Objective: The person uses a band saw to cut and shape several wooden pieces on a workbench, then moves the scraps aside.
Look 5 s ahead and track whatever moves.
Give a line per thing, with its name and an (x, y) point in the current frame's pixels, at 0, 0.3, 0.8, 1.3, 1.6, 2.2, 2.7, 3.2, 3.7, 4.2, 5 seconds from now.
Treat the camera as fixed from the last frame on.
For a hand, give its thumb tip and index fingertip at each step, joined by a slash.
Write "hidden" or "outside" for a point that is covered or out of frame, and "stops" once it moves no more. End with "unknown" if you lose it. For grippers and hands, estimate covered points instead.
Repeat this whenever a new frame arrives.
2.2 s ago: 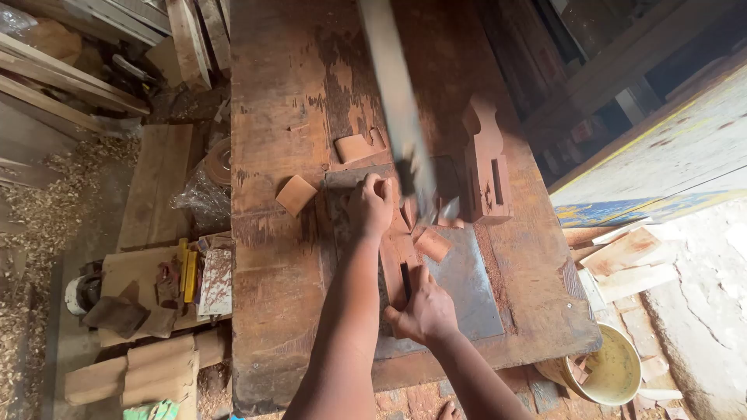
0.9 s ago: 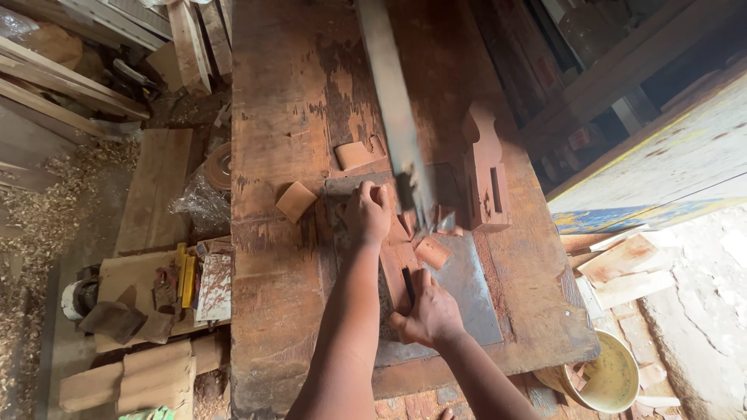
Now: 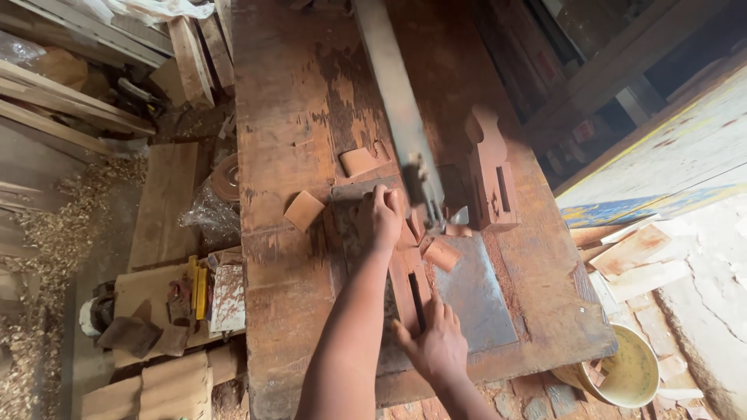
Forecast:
left hand: (393, 191)/(388, 194) (405, 196)/(387, 178) (399, 197)/(376, 187) (397, 197)/(374, 186) (396, 196)/(374, 187) (394, 197)/(370, 188) (393, 196)/(367, 190) (399, 207)/(367, 190) (397, 204)/(367, 188) stops
right hand: (393, 324)/(436, 289) (401, 338)/(440, 292) (418, 339)/(442, 284) (424, 337)/(444, 286) (425, 336)/(445, 284) (426, 336)/(446, 281) (429, 335)/(442, 289) (426, 336)/(445, 291) stops

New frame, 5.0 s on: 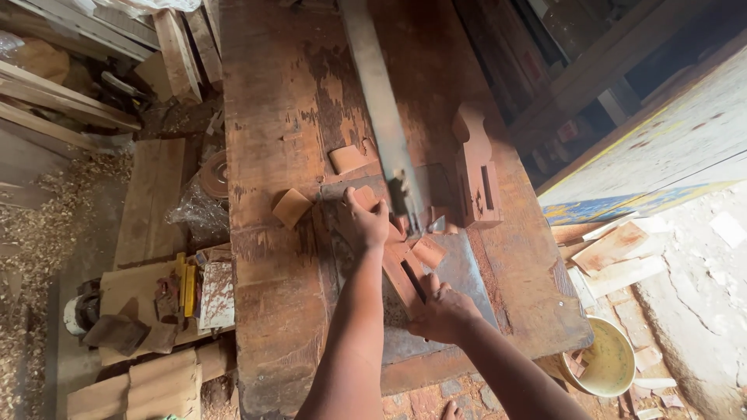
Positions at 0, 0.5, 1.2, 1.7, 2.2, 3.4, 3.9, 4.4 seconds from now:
left hand: (382, 200)/(351, 186) (380, 200)/(347, 186) (375, 201)/(343, 189) (374, 201)/(342, 191) (372, 203)/(339, 193) (370, 202)/(334, 193) stops
right hand: (408, 329)/(428, 280) (418, 329)/(431, 272) (417, 326)/(433, 275) (422, 323)/(434, 271) (425, 324)/(436, 273) (429, 319)/(440, 265) stops

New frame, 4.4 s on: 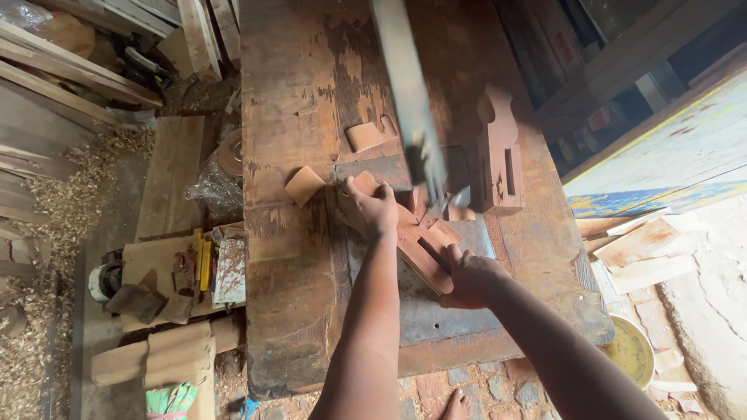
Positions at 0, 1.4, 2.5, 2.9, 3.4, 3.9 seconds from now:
reddish wooden block with a long slot: (410, 233) (410, 231) (435, 275) (455, 278) (454, 311) (482, 292)
left hand: (385, 185)/(347, 175) (381, 184)/(345, 179) (441, 329)/(420, 301) (456, 351)/(417, 310) (454, 335)/(442, 319) (478, 323)/(468, 308)
right hand: (442, 304)/(456, 246) (449, 297)/(459, 249) (456, 352)/(470, 324) (465, 340)/(464, 331) (473, 289)/(478, 259) (474, 242)/(464, 218)

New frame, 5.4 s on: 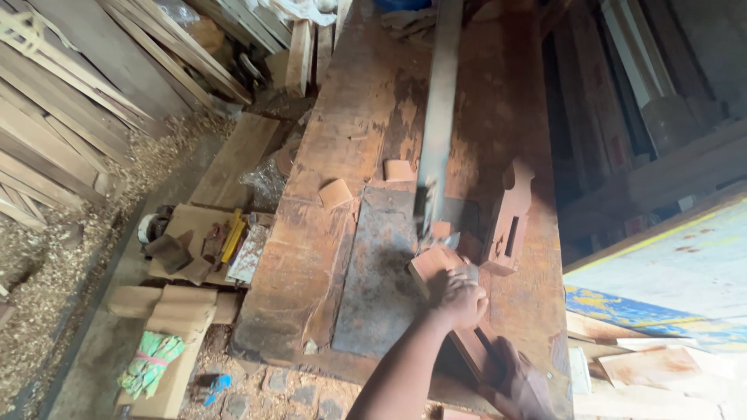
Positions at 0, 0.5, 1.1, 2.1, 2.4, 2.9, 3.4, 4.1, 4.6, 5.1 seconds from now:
right hand: (481, 388)/(500, 332) (485, 385)/(506, 330) (496, 387)/(499, 315) (496, 384)/(496, 313) (497, 380)/(497, 311) (495, 382)/(495, 312) (493, 383)/(495, 312) (490, 383)/(496, 312) stops

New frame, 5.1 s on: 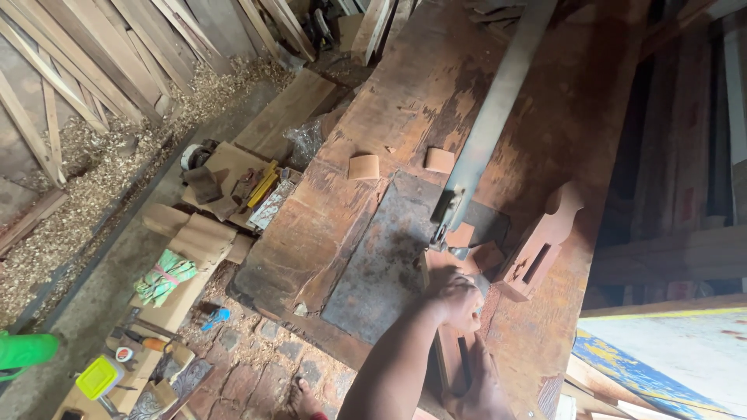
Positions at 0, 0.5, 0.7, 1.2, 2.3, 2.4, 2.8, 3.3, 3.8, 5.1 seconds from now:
reddish wooden block with a long slot: (452, 325) (451, 333) (447, 328) (447, 330) (449, 331) (453, 341) (451, 339) (455, 338) (453, 328) (445, 329)
left hand: (473, 323)/(466, 316) (471, 328)/(462, 322) (466, 324)/(459, 319) (467, 326)/(459, 320) (465, 325)/(461, 325) (467, 326)/(463, 327) (479, 326)/(464, 326) (472, 400)/(430, 364) (476, 404)/(431, 359) (462, 409)/(421, 360)
right hand: (447, 392)/(482, 334) (438, 399)/(481, 340) (438, 399)/(475, 336) (441, 396)/(473, 338) (449, 261)/(444, 256) (451, 264)/(451, 263) (449, 263)/(452, 254) (441, 263)/(444, 258) (445, 257)/(452, 252) (446, 256)/(458, 248)

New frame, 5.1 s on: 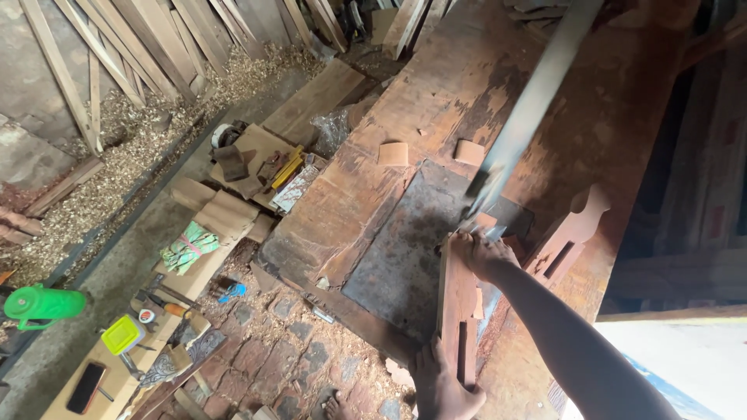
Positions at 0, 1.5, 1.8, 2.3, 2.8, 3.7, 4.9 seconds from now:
left hand: (471, 384)/(434, 334) (468, 379)/(430, 330) (459, 376)/(425, 326) (456, 377)/(424, 324) (455, 376)/(423, 323) stops
right hand: (466, 237)/(478, 232) (469, 240)/(472, 243) (473, 247)/(464, 236) (475, 244)/(469, 241) (469, 233)/(471, 242) (475, 234)/(478, 231) (480, 245)/(479, 250)

